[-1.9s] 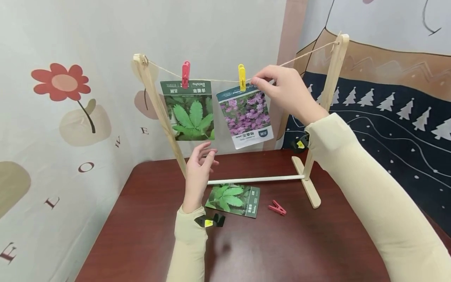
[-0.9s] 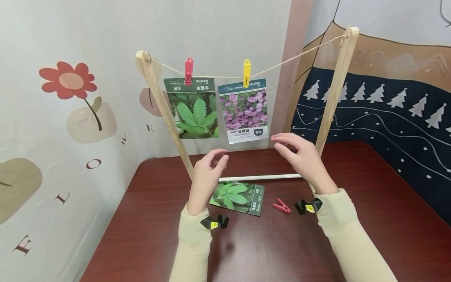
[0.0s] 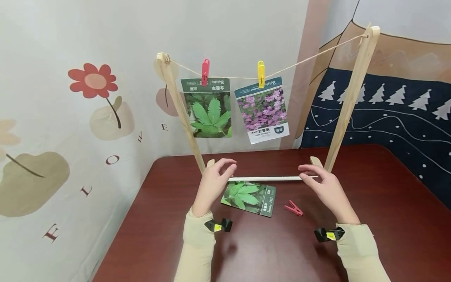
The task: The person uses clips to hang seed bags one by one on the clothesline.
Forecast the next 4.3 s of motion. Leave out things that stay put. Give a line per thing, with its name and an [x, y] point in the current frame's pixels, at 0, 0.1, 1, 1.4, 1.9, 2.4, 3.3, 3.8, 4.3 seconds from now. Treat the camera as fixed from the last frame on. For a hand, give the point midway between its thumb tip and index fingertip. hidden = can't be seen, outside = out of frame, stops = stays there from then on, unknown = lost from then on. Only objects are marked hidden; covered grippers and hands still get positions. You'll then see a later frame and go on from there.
left hand: [229, 165] [229, 165] [240, 183] [241, 187] [241, 191] stops
right hand: [295, 171] [295, 172] [289, 183] [287, 187] [286, 189] [285, 190] [282, 197] [280, 200] [280, 201]

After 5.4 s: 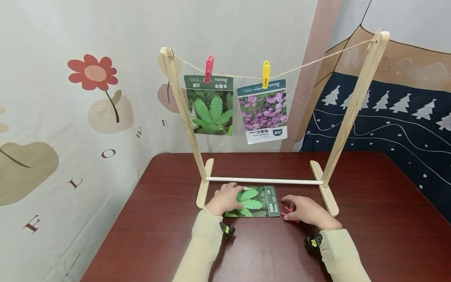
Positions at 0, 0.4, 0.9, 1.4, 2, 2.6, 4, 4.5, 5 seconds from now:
green leaf seed packet: [252, 201] [252, 202] [253, 204] [253, 205] [254, 210] [257, 210] [257, 213] [258, 210] [261, 202]
red clothespin: [289, 211] [289, 210] [290, 211] [291, 212] [294, 212] [298, 210] [298, 206] [301, 205] [302, 204]
right hand: [277, 210] [277, 210] [276, 210] [277, 211] [280, 208] [286, 202] [295, 203] [297, 202] [299, 201]

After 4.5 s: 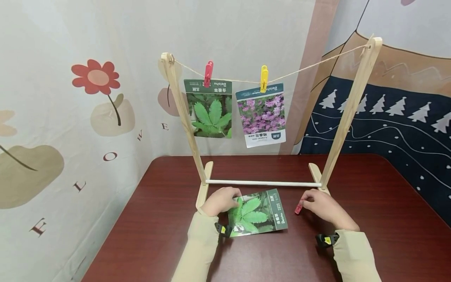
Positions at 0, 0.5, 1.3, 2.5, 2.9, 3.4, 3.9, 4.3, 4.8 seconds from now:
green leaf seed packet: [257, 212] [260, 204] [263, 196] [264, 185] [265, 185] [268, 184] [273, 183] [275, 178] [276, 173]
red clothespin: [300, 207] [301, 206] [301, 206] [301, 205] [302, 203] [302, 194] [310, 180] [315, 172] [320, 170]
left hand: [234, 203] [237, 195] [237, 188] [235, 184] [237, 185] [238, 183] [241, 182] [244, 179] [245, 175]
right hand: [296, 204] [298, 202] [297, 202] [296, 201] [297, 200] [298, 194] [304, 181] [310, 174] [317, 172]

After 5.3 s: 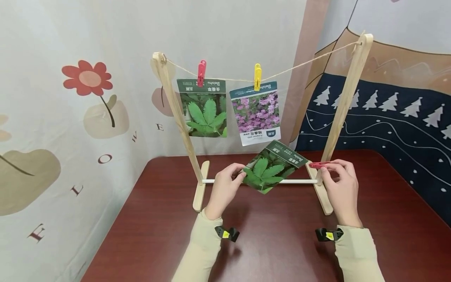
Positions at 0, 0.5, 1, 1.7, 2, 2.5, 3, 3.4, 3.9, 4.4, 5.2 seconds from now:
green leaf seed packet: [273, 167] [270, 159] [276, 153] [283, 149] [289, 150] [295, 143] [298, 132] [301, 126] [303, 120] [302, 114] [301, 107]
red clothespin: [319, 165] [317, 164] [317, 163] [331, 143] [335, 132] [336, 109] [332, 93] [335, 79] [334, 63] [324, 54] [314, 51]
left hand: [239, 171] [237, 166] [244, 163] [251, 160] [256, 161] [263, 157] [268, 149] [272, 144] [275, 138] [275, 133] [273, 126]
right hand: [318, 167] [316, 167] [315, 165] [334, 143] [339, 131] [340, 108] [335, 92] [333, 81] [332, 61] [328, 45] [314, 40]

